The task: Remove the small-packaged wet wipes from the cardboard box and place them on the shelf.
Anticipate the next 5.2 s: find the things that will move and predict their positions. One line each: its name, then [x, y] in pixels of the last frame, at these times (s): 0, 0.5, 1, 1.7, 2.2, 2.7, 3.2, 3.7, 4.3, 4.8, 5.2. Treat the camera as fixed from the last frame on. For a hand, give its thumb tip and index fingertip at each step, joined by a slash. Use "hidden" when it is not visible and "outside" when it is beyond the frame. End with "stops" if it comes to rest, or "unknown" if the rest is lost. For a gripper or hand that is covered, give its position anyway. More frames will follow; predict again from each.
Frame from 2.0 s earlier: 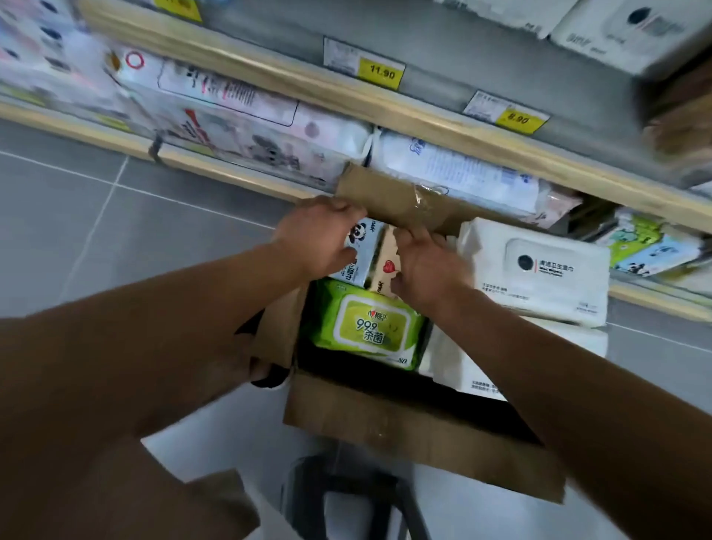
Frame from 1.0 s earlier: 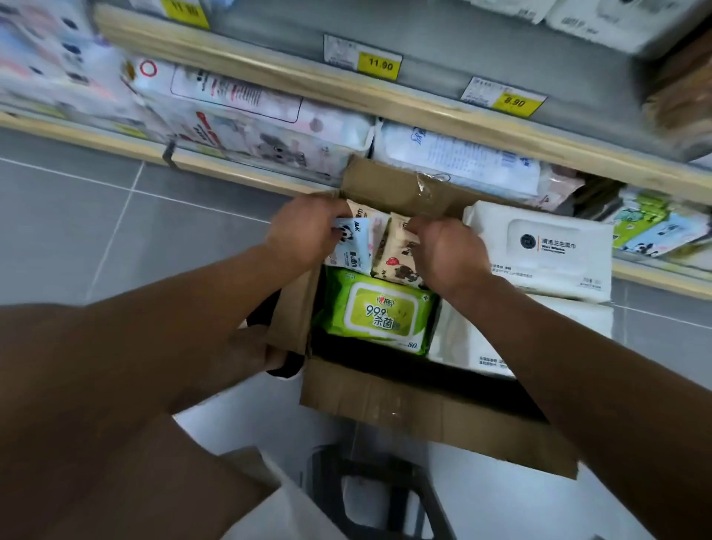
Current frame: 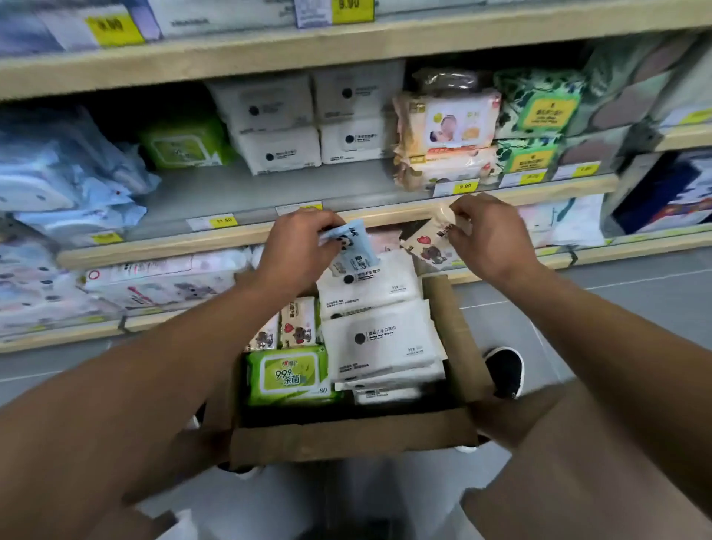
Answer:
small blue panda wipes packet: [350, 248] [459, 239] [454, 251] [459, 247] stops
small beige bear wipes packet: [435, 242] [516, 248] [489, 241] stops
left hand: [336, 241]/[345, 228] [448, 236]/[456, 227] [448, 245]/[454, 238] [453, 242]/[455, 234] [452, 242]/[455, 232] [454, 240]/[454, 232] [458, 243]/[455, 222] [330, 291]/[329, 262] [227, 329]/[227, 302] [253, 325]/[259, 303] [257, 330]/[257, 303]
right hand: [454, 228]/[453, 215] [539, 235]/[538, 228] [510, 234]/[503, 233] [495, 253]/[495, 233] [481, 276]/[487, 240] [479, 275]/[485, 240] [478, 270]/[479, 229] [378, 294]/[375, 244] [285, 334]/[279, 299] [289, 326]/[285, 297] [297, 330]/[291, 299]

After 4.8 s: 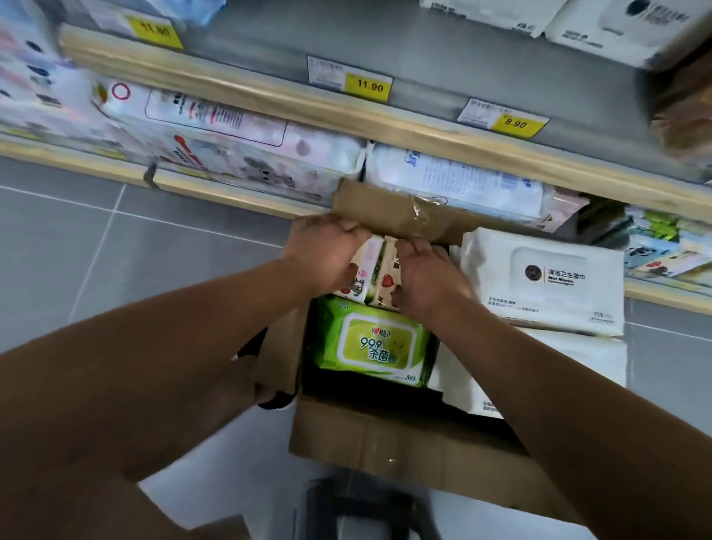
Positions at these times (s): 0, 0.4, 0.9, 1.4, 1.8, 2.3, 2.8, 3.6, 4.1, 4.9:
small pale pink bear wipes packet: [359, 271] [351, 270] [339, 269] [411, 275] [694, 282] outside [653, 279] [630, 265] [646, 249] [622, 249]
small beige bear wipes packet: [390, 274] [387, 274] [392, 283] [529, 285] outside outside outside [662, 264] [673, 269] [675, 263]
left hand: [352, 270]/[363, 236] [346, 270]/[353, 229] [321, 261]/[331, 242] [383, 280]/[407, 248] [706, 295]/outside outside [676, 281]/[689, 268] [650, 261]/[662, 251] [668, 251]/[675, 240] [646, 244]/[651, 236]
right hand: [398, 289]/[401, 242] [397, 289]/[402, 242] [415, 284]/[405, 260] [580, 294]/[581, 263] outside outside outside [695, 285]/[688, 274] [709, 284]/outside [669, 304]/[708, 265]

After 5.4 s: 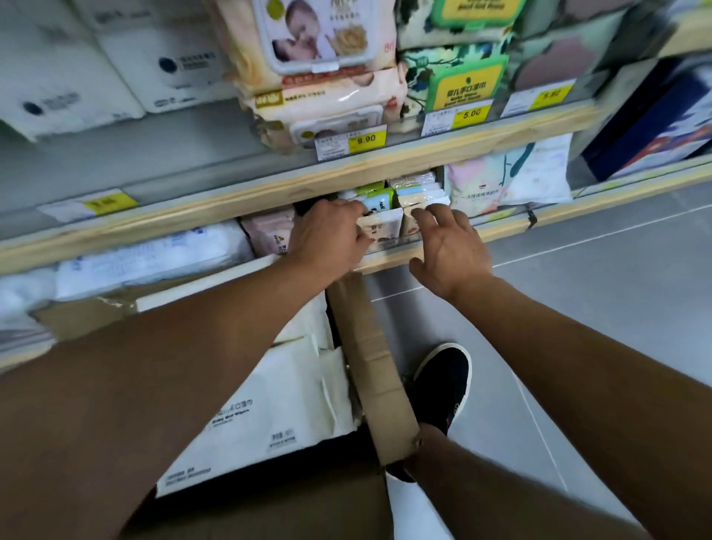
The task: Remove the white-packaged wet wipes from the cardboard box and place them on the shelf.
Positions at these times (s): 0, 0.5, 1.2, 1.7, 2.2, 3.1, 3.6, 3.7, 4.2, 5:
white baby wipes pack: [245, 412] [245, 412] [245, 412] [243, 431] [240, 478] outside [91, 375] [96, 370] [105, 372] outside
white wet wipes pack: [261, 306] [261, 306] [261, 306] [261, 306] [261, 306] [248, 302] [266, 306] [263, 316] [259, 359] [199, 281]
left hand: [367, 231]/[364, 209] [198, 360]/[201, 308] [137, 474]/[130, 401] [180, 504]/[174, 399] [167, 539]/[157, 455] outside [100, 417]/[55, 376] [104, 414]/[59, 371] [109, 421]/[67, 366] outside
right hand: [413, 259]/[418, 210] [271, 384]/[277, 310] [218, 471]/[214, 375] [231, 480]/[224, 370] outside/[254, 423] [138, 403]/[138, 318] [184, 360]/[192, 278] [180, 378]/[194, 294] [190, 439]/[163, 340] [87, 366]/[147, 257]

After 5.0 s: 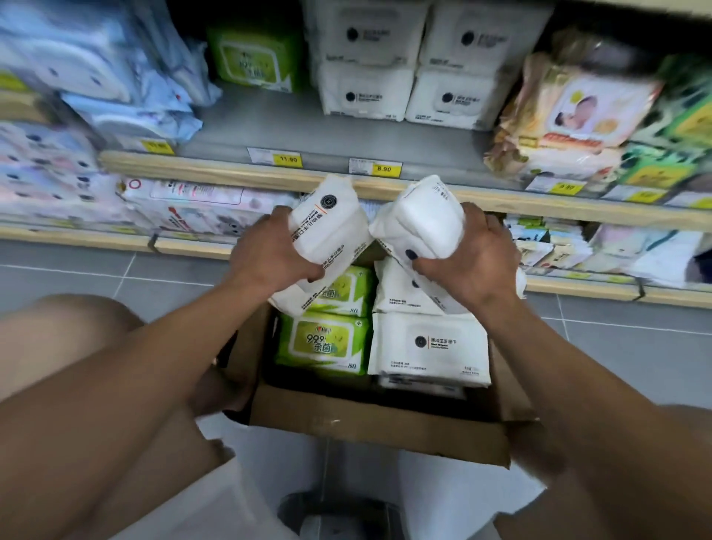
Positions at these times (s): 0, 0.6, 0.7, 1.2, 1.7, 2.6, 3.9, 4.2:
white baby wipes pack: [317, 245] [321, 164] [326, 160] [345, 152] [354, 154] [355, 100] [355, 129] [355, 129]
white wet wipes pack: [439, 239] [449, 100] [446, 94] [452, 112] [454, 109] [456, 107] [451, 122] [451, 122]
left hand: [325, 276]/[294, 228] [321, 194]/[304, 139] [324, 189]/[310, 133] [340, 183]/[339, 126] [348, 186]/[345, 125] [346, 123]/[361, 64] [395, 352]/[403, 306] [394, 360]/[396, 311]
right hand: [412, 259]/[460, 211] [426, 130]/[455, 57] [426, 123]/[446, 50] [431, 135]/[436, 77] [439, 141]/[448, 81] [423, 141]/[443, 75] [426, 368]/[435, 314] [414, 373]/[424, 327]

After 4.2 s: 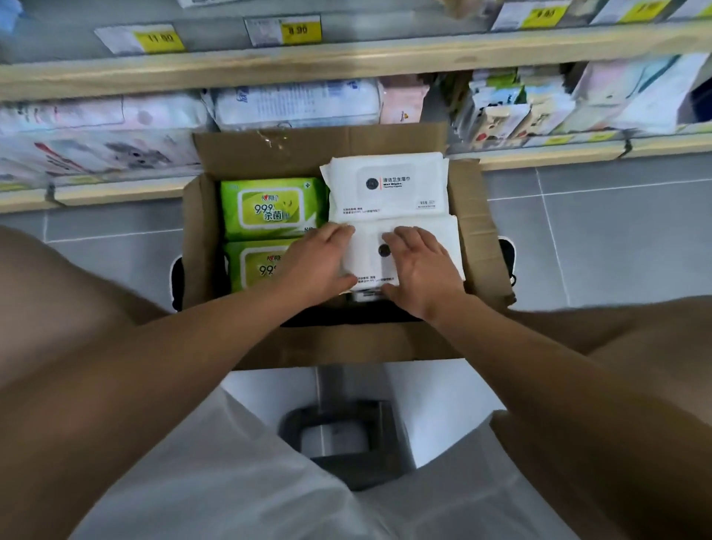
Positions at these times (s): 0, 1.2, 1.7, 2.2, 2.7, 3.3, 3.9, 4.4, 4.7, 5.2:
white wet wipes pack: [400, 253] [402, 287] [410, 252] [409, 262] [414, 275] [410, 251] [393, 89] outside outside outside
white wet wipes pack: [387, 186] [387, 186] [387, 186] [393, 199] [381, 213] [336, 160] [157, 73] outside outside outside
left hand: [356, 277]/[350, 222] [353, 277]/[355, 252] [343, 189]/[340, 155] [385, 216]/[375, 169] [391, 226]/[385, 191] [338, 194]/[314, 114] [172, 122]/[91, 1] [161, 12]/outside outside outside
right hand: [379, 286]/[385, 234] [404, 309]/[393, 259] [413, 279]/[398, 220] [412, 289]/[402, 228] [421, 299]/[404, 244] [396, 279]/[403, 210] [377, 139]/[399, 18] outside outside outside

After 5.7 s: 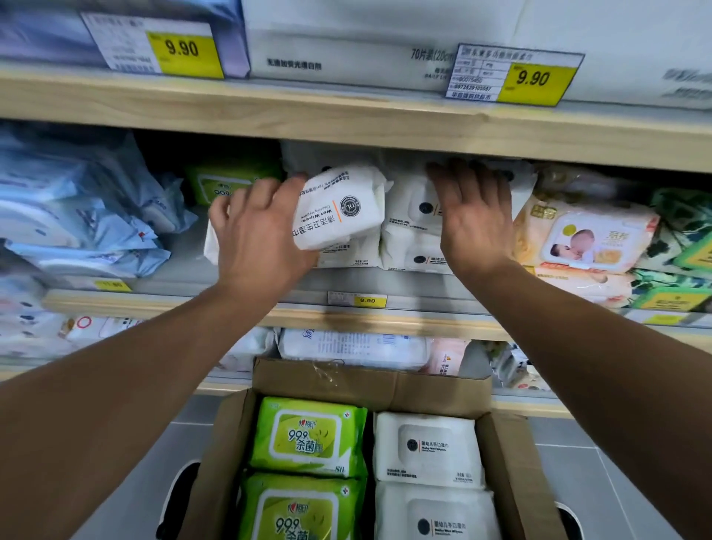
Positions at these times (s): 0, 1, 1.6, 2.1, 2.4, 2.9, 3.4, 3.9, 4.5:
white wet wipes pack: [303, 214] [315, 183] [315, 184] [315, 186] [315, 186] [315, 186] hidden hidden hidden
white baby wipes pack: [437, 514] [437, 514] [437, 514] [437, 514] [437, 514] [437, 514] [437, 514] outside outside
left hand: [318, 253]/[299, 183] [322, 203]/[345, 149] [333, 234]/[346, 160] [347, 249]/[346, 185] [364, 341]/[360, 277] [401, 507]/[399, 432] outside/[410, 481] outside/[411, 511] [411, 481]/[409, 444]
right hand: [456, 206]/[443, 164] [437, 262]/[435, 203] [438, 262]/[434, 202] [415, 281]/[424, 214] [408, 372]/[416, 299] [443, 539]/[446, 458] outside/[453, 490] outside/[449, 485] outside/[431, 518]

